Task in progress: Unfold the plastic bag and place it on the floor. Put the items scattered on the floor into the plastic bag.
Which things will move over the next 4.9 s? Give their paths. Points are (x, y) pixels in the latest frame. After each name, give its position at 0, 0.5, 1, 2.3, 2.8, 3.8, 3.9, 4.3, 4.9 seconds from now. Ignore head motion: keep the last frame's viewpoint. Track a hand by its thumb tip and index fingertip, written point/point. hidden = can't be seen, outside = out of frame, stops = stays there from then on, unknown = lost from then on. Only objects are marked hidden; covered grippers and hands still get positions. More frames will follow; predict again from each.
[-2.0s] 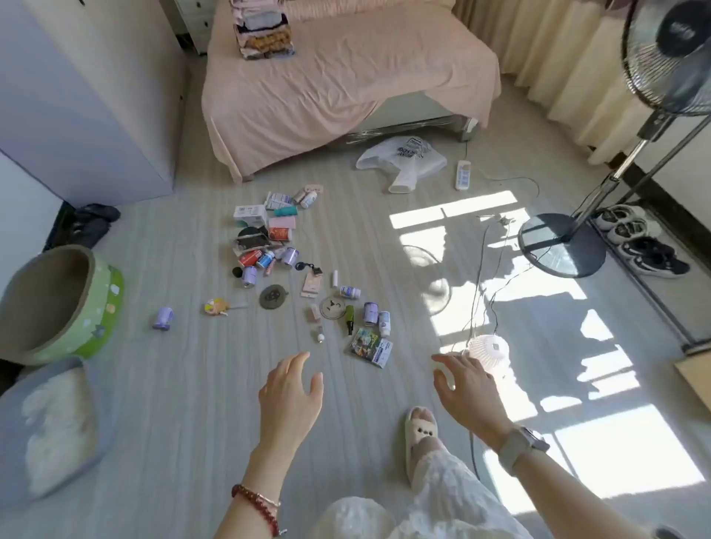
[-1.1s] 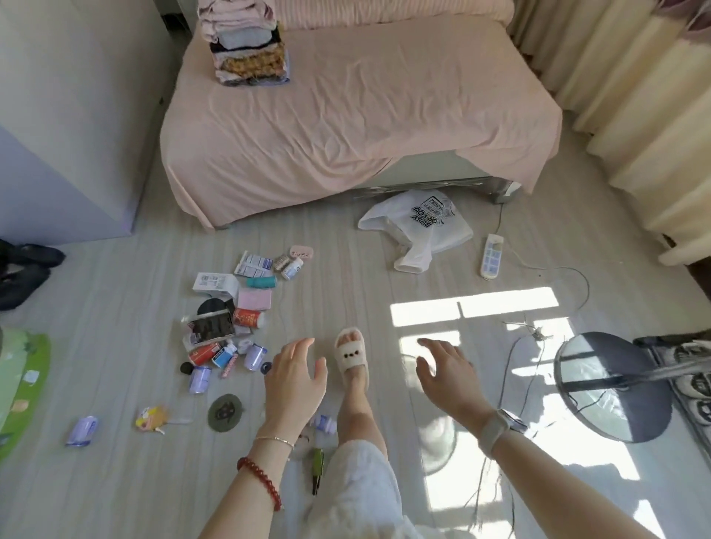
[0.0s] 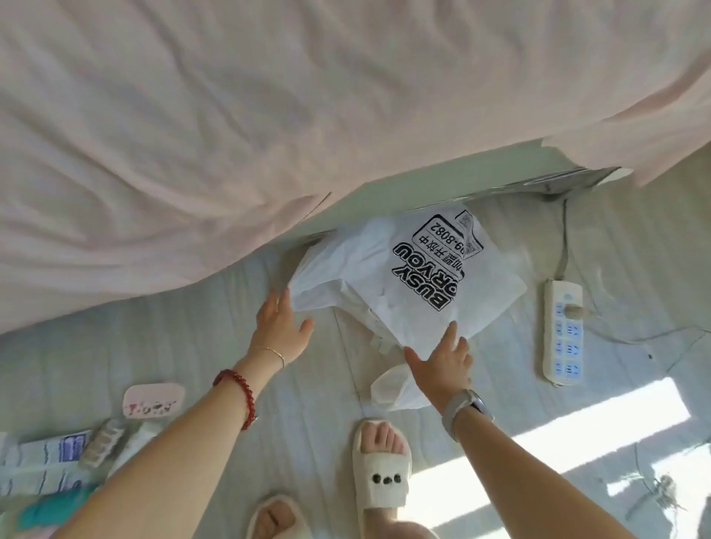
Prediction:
white printed plastic bag: (409, 283) (394, 307) (294, 419) outside outside outside outside outside outside
left hand: (307, 316)/(282, 284) (307, 300)/(308, 304) (152, 503)/(124, 401) outside outside outside outside outside outside
right hand: (407, 347)/(454, 321) (426, 354)/(432, 327) (294, 426)/(295, 422) outside outside outside outside outside outside

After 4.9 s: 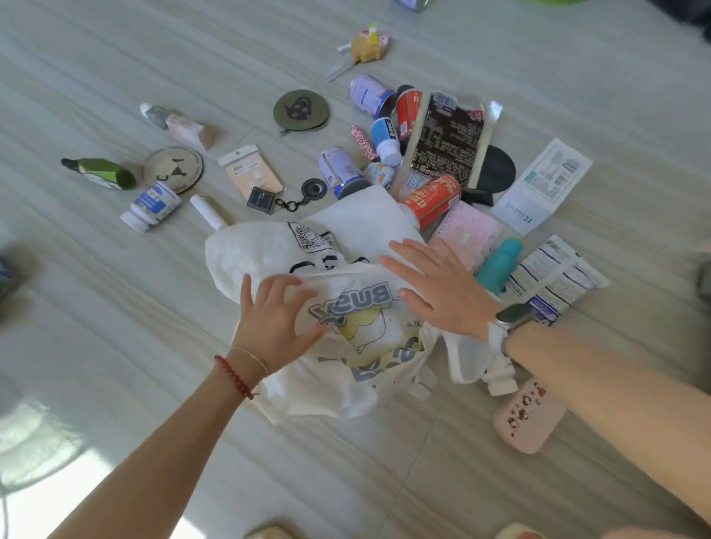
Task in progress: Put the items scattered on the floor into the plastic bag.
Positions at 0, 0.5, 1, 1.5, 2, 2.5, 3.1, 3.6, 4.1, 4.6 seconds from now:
white printed plastic bag: (328, 302) (315, 324) (329, 330) (326, 335) (319, 329) (319, 329) (319, 329) (319, 329) (319, 329) (306, 321)
white bottle with pale blue label: (499, 374) (493, 353) (515, 296) (380, 319) (368, 309) stops
pink cartoon case: (530, 415) (530, 415) (530, 415) (530, 415) (530, 415) (530, 415) (559, 421) (409, 341) (400, 318) (400, 318)
beige ribbed hair claw: (523, 337) (523, 337) (523, 337) (523, 337) (523, 337) (554, 351) (612, 351) (495, 338) (460, 312) (460, 312)
left hand: (331, 325)/(316, 287) (334, 265)/(328, 282) (339, 264)/(341, 282) (320, 277)/(326, 286) (368, 290)/(358, 258) (517, 406)/(497, 372) (527, 420)/(537, 394) (394, 337)/(397, 311) (325, 341)/(318, 327) (280, 301)/(275, 331)
right hand: (400, 284)/(380, 252) (496, 367)/(513, 342) (506, 321)/(532, 288) (396, 322)/(396, 292) (487, 379)/(508, 344) (540, 364)/(570, 345) (583, 359)/(598, 345) (462, 345)/(472, 324) (379, 396)/(364, 367) (397, 333)/(399, 325)

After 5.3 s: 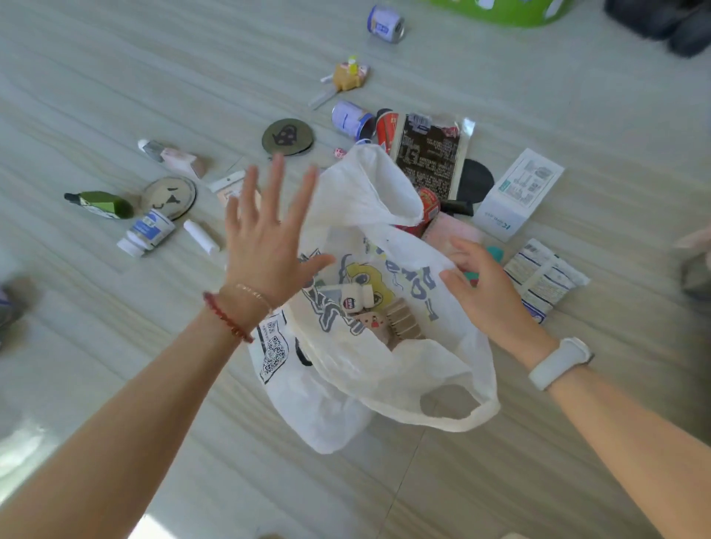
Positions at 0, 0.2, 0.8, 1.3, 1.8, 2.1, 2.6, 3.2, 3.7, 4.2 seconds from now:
white printed plastic bag: (361, 311) (370, 322) (370, 341) (361, 346) (350, 360) (355, 365) (356, 382) (365, 409) (355, 400) (342, 404)
left hand: (333, 254)/(307, 162) (385, 239)/(393, 168) (241, 250)/(263, 278) (320, 230)/(300, 174) (335, 254)/(343, 270) (315, 249)/(333, 265) (287, 254)/(288, 243) (315, 407)/(302, 331) (340, 454)/(342, 354) (382, 352)/(380, 313)
right hand: (440, 267)/(447, 235) (435, 299)/(456, 259) (505, 272)/(497, 269) (469, 240)/(460, 256) (437, 326)/(457, 271) (479, 297)/(457, 272) (452, 272)/(450, 282) (469, 427)/(451, 340) (437, 444)/(413, 356) (462, 371)/(440, 330)

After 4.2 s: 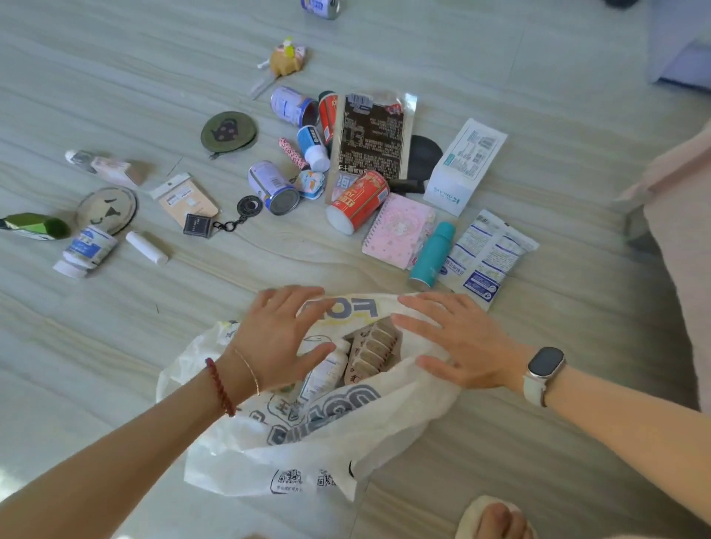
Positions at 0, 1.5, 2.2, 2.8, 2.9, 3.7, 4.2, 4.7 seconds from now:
teal bottle: (432, 255) (291, 354) stops
white and blue packet: (487, 258) (350, 280) (321, 394) (326, 432) stops
red can with white lid: (357, 201) (357, 201) (357, 201) (357, 201) (357, 201) (354, 205) (260, 262) (251, 377)
pink spiral notebook: (399, 230) (399, 230) (399, 230) (399, 230) (399, 230) (407, 232) (372, 214) (327, 390)
left hand: (332, 343)/(330, 304) (284, 381)/(285, 335) (238, 450)/(227, 452) (292, 284)/(294, 268) (310, 258)/(309, 233) (355, 220)/(337, 196) (262, 274)/(233, 236) (263, 360)/(246, 313)
right hand: (411, 350)/(391, 312) (380, 279)/(364, 249) (317, 385)/(300, 363) (385, 278)/(378, 260) (403, 261)/(396, 238) (402, 255)/(403, 230) (405, 200)/(398, 217) (334, 345)/(321, 340)

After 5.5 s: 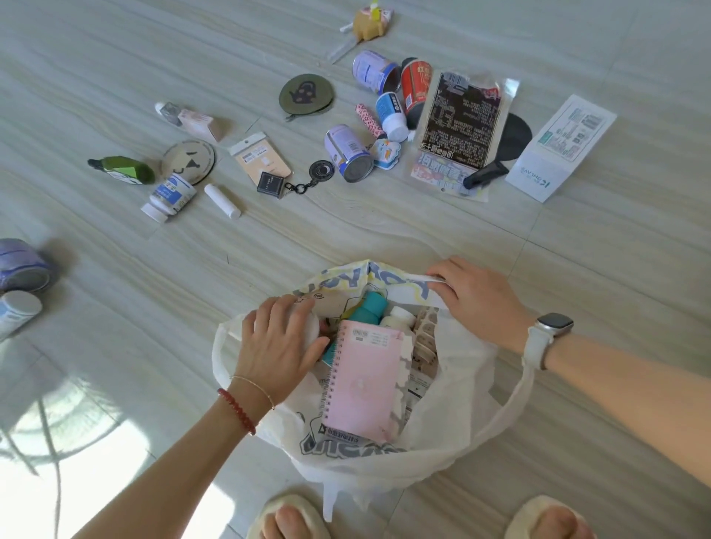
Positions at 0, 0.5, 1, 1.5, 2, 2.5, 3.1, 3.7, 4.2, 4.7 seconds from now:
white printed plastic bag: (372, 383) (347, 340) (342, 330) (342, 330) (342, 330) (342, 330) (342, 330) (357, 336) (335, 335) (345, 323)
red can with white lid: (312, 330) (284, 266) (261, 254) stops
small black tube: (485, 174) (485, 174) (485, 174) (485, 174) (500, 162) (393, 82) (299, 271) (254, 302) hidden hidden
white and teal box: (561, 147) (561, 147) (561, 147) (565, 135) (560, 154) (504, 131) (329, 211) (315, 290) (289, 337) (296, 345)
left hand: (327, 322)/(307, 308) (295, 268)/(279, 251) (301, 123)/(304, 111) (455, 135)/(450, 126) (489, 173)/(481, 165) (390, 104)/(380, 95) (298, 284)/(291, 279) (216, 293)/(208, 287) (185, 281)/(181, 266) (266, 305)/(243, 266)
right hand: (431, 274)/(430, 273) (406, 201)/(402, 202) (407, 129)/(402, 122) (540, 113)/(592, 96) (545, 154)/(577, 118) (502, 130)/(526, 92) (338, 190)/(318, 151) (315, 257)/(287, 232) (289, 299)/(268, 268) (367, 314)/(370, 324)

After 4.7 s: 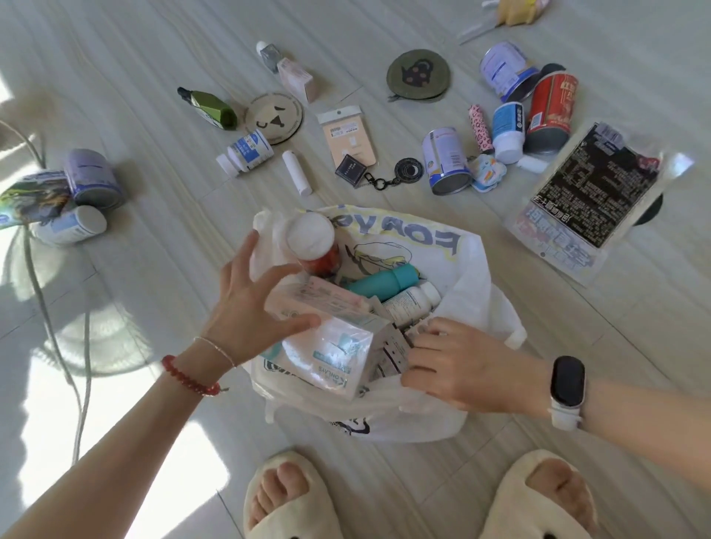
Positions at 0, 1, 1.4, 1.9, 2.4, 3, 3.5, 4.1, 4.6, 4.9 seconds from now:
white printed plastic bag: (378, 328) (347, 328) (347, 328) (347, 328) (347, 328) (347, 328) (347, 328) (353, 345) (350, 327) (349, 329)
white and teal box: (328, 347) (306, 344) stops
lavender can: (446, 160) (446, 160) (446, 155) (447, 136) (394, 242) hidden hidden hidden hidden hidden
brown foil snack pouch: (594, 198) (594, 198) (583, 204) (577, 200) (531, 97) (447, 198) (380, 248) (363, 252) (405, 277) (394, 284)
left hand: (316, 320)/(305, 268) (454, 175)/(449, 141) (472, 163)/(422, 157) (472, 136)/(434, 119) (388, 253)/(398, 218) (326, 199)/(321, 183) (353, 189)/(339, 159) (355, 184)/(345, 180) (412, 284)/(400, 233) (402, 249)/(394, 228)
right hand: (417, 364)/(417, 376) (553, 201)/(558, 179) (579, 212)/(645, 222) (612, 212)/(624, 205) (572, 120)/(590, 91) (496, 165)/(494, 169) (445, 205)/(427, 202) (487, 221)/(475, 221) (486, 226)/(475, 223) (486, 278)/(469, 274)

